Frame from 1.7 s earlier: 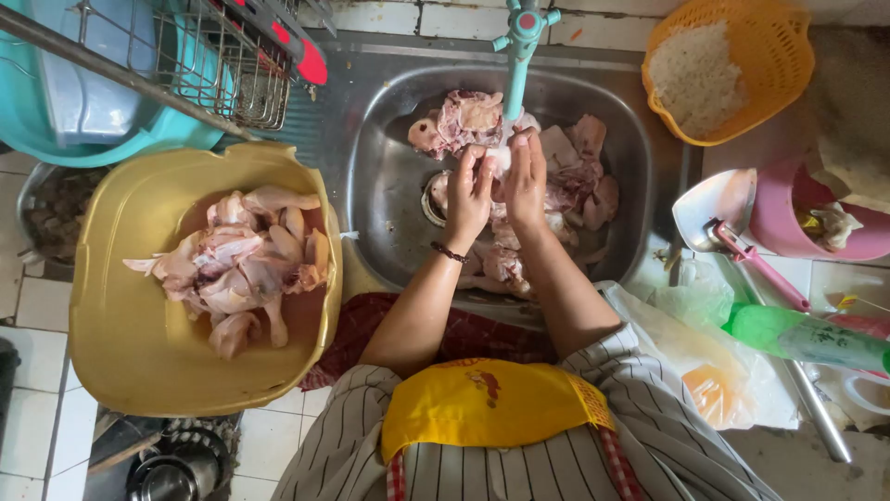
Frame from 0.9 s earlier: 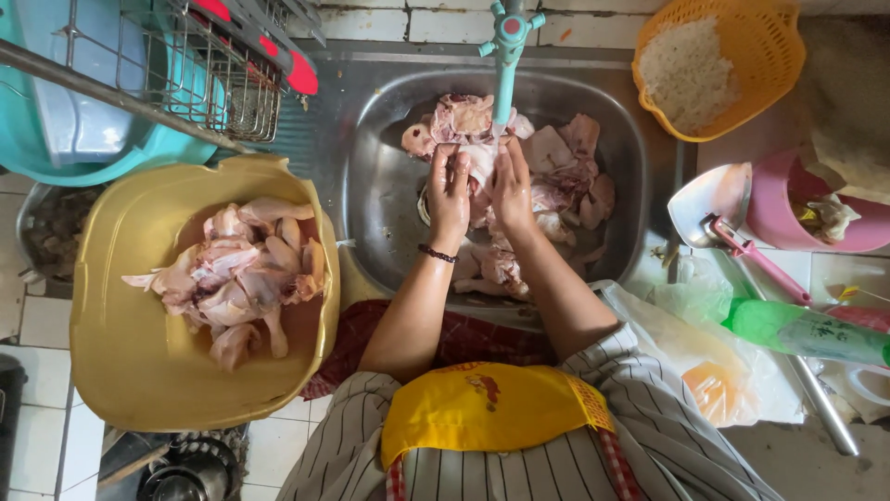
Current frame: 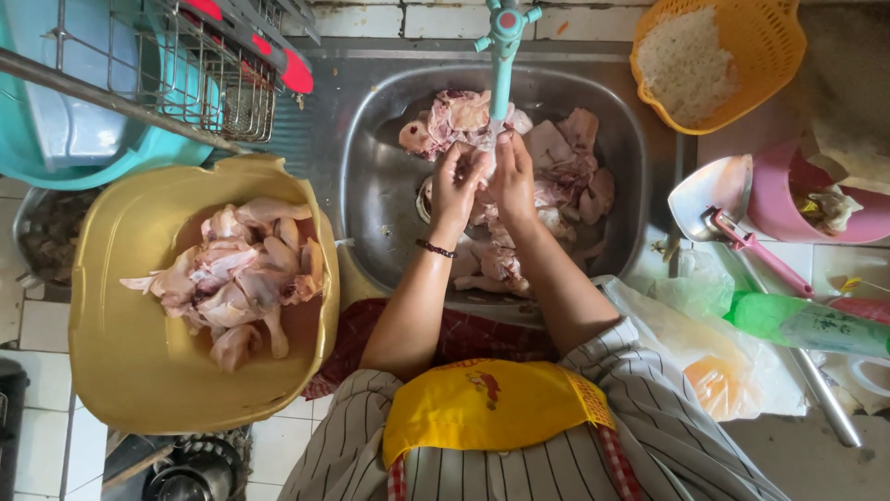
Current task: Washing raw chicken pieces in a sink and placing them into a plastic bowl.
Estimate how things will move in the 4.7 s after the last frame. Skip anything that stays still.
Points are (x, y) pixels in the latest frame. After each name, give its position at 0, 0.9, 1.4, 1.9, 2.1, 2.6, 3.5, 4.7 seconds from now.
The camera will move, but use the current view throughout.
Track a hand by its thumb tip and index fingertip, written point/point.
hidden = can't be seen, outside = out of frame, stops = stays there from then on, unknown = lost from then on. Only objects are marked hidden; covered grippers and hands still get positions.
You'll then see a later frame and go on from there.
bony raw chicken piece: (483, 161) (482, 161) (482, 162) (483, 163) (481, 164) (489, 160) (458, 141) (443, 140)
left hand: (490, 156)/(485, 164) (496, 168)/(492, 162) (499, 163)/(480, 162) (496, 162)/(491, 161) (469, 152)/(470, 155) (509, 190)/(486, 175) (458, 141)/(452, 144) (464, 154)/(433, 145)
right hand: (500, 135)/(485, 145) (506, 130)/(491, 148) (499, 133)/(485, 148) (505, 131)/(491, 148) (507, 128)/(492, 142) (511, 159)/(497, 147) (449, 155)/(463, 129) (453, 154)/(464, 139)

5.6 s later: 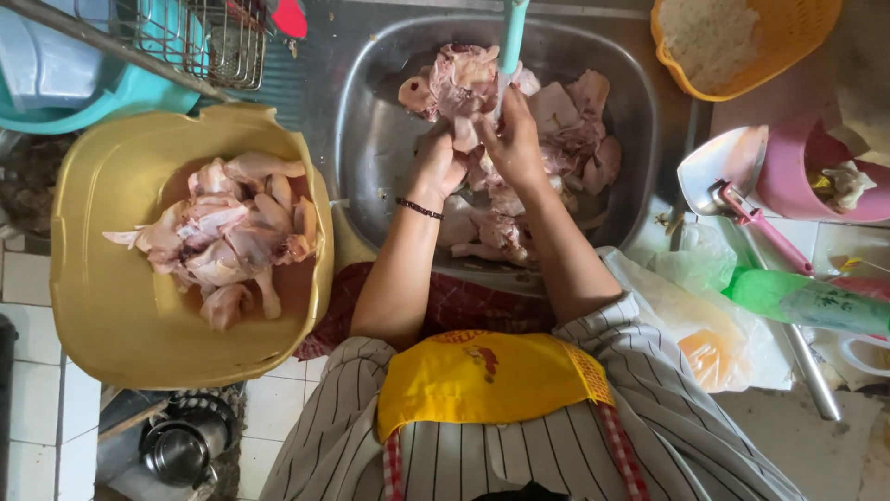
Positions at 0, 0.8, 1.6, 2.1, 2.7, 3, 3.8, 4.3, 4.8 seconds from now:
bony raw chicken piece: (469, 122) (320, 146) (216, 272) stops
raw chicken thigh piece: hidden hidden (486, 140) (511, 114) (490, 132) (484, 140) (496, 117) (482, 107) (479, 128)
left hand: (468, 127)/(473, 121) (464, 176)/(453, 178) (476, 118)/(480, 110) (499, 136)/(490, 114) (468, 103)/(466, 97) (490, 107)/(483, 113) (486, 112)/(464, 99) (462, 116)/(456, 97) (449, 104)/(461, 94)
right hand: (477, 121)/(475, 86) (331, 106)/(320, 47) (480, 160)/(493, 153) (499, 113)/(499, 116) (532, 95)/(511, 108) (484, 117)/(484, 104) (523, 90)/(502, 100) (483, 118)/(507, 91) (507, 102)/(499, 109)

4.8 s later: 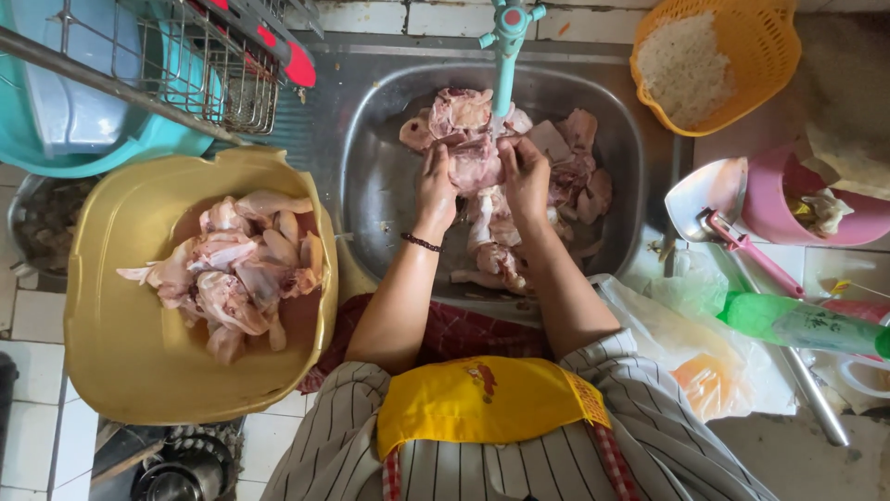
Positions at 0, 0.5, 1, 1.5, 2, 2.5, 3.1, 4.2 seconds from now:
raw chicken thigh piece: (476, 164) (483, 165) (259, 215) (197, 271) stops
pale raw chicken drumstick: hidden hidden hidden (489, 162) (503, 178) (462, 175) (494, 168) (481, 189)
left hand: (447, 144)/(458, 136) (464, 145)/(451, 137) (489, 183)/(488, 190) (490, 179)/(499, 186) (492, 174)/(498, 183) (435, 128)/(452, 178) (496, 192)/(486, 168) (483, 184)/(487, 203)
right hand: (501, 142)/(493, 149) (482, 147)/(499, 142) (367, 155)/(357, 122) (479, 162)/(479, 155) (506, 150)/(513, 132) (481, 176)/(489, 182) (496, 162)/(501, 141) (461, 163)/(490, 161)

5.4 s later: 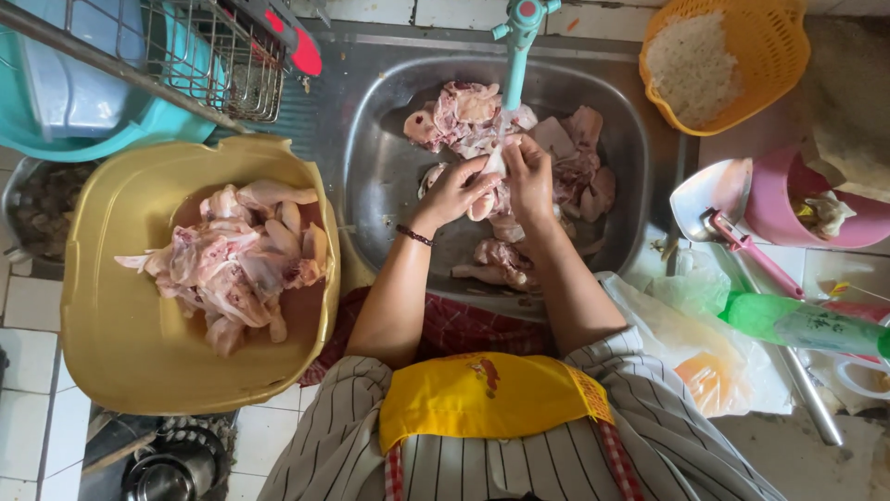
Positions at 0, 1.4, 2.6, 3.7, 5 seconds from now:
pale raw chicken drumstick: (488, 181) (485, 173) (474, 184) (471, 174) (217, 224)
left hand: (502, 180)/(501, 182) (484, 161)/(491, 146) (435, 134)/(465, 145) (464, 134)/(477, 164) (303, 139)/(270, 95)
right hand: (502, 140)/(493, 153) (485, 148)/(486, 159) (457, 171)/(473, 145) (480, 152)/(482, 139) (428, 206)/(416, 185)

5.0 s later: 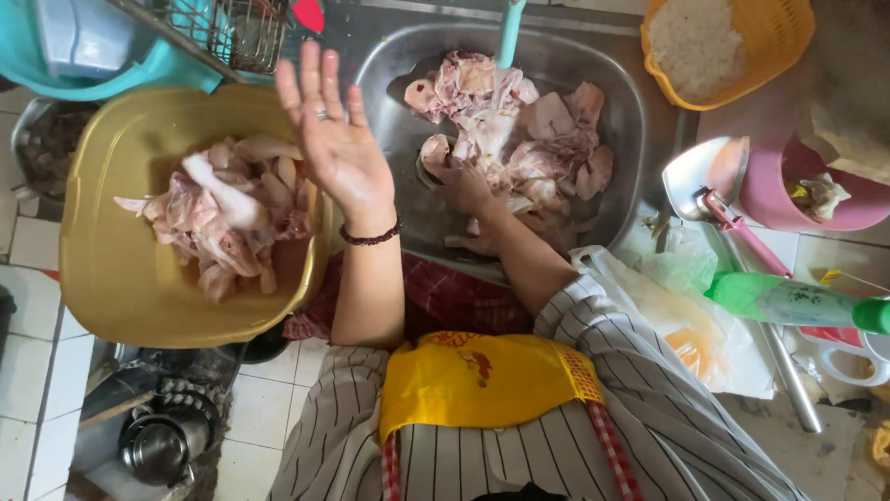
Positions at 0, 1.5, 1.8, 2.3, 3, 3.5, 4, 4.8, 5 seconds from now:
pale raw chicken drumstick: (228, 195) (239, 211) stops
rounded skin-on chicken piece: (459, 170) (484, 144) (475, 176) (487, 154) (481, 158) (484, 161) (489, 148) (481, 170) (481, 172)
left hand: (317, 109)/(284, 62) (496, 155)/(490, 137) (484, 164)/(478, 150) (476, 129)/(488, 120) (470, 139)/(483, 139) (466, 139)/(486, 132) (501, 171)/(496, 127) (487, 157)/(473, 132) (486, 167)/(471, 145)
right hand: (438, 187)/(426, 165) (481, 133)/(494, 117) (488, 141)/(489, 131) (518, 128)/(503, 148) (500, 137)/(496, 148) (508, 132)/(501, 145) (514, 122)/(506, 125) (503, 133)/(507, 128) (511, 128)/(516, 127)

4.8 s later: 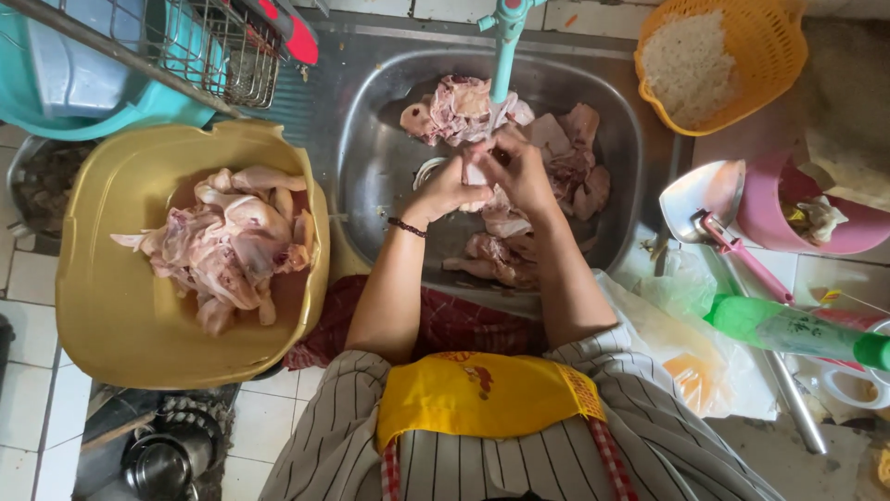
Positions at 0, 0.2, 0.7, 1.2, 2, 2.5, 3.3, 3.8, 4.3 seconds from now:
rounded skin-on chicken piece: (476, 175) (476, 178) (475, 175) (480, 170) (474, 171) (450, 175) (448, 194) (176, 192) (136, 243)
raw chicken drumstick: (474, 267) (474, 267) (474, 267) (474, 267) (474, 267) (474, 267) (474, 267) (463, 250) (444, 191)
left hand: (482, 163)/(468, 139) (481, 173)/(466, 151) (482, 188)/(461, 173) (488, 187)/(478, 160) (493, 158)/(480, 153) (443, 177)/(449, 148) (449, 181)/(454, 185) (179, 249)/(181, 186) (383, 96)/(396, 76)
right hand: (496, 139)/(501, 135) (505, 135)/(509, 134) (490, 135)/(491, 143) (474, 146)/(480, 133) (478, 135)/(472, 139) (458, 150)/(453, 139) (408, 129)/(415, 120) (454, 247)/(461, 246) (453, 174)/(454, 145)

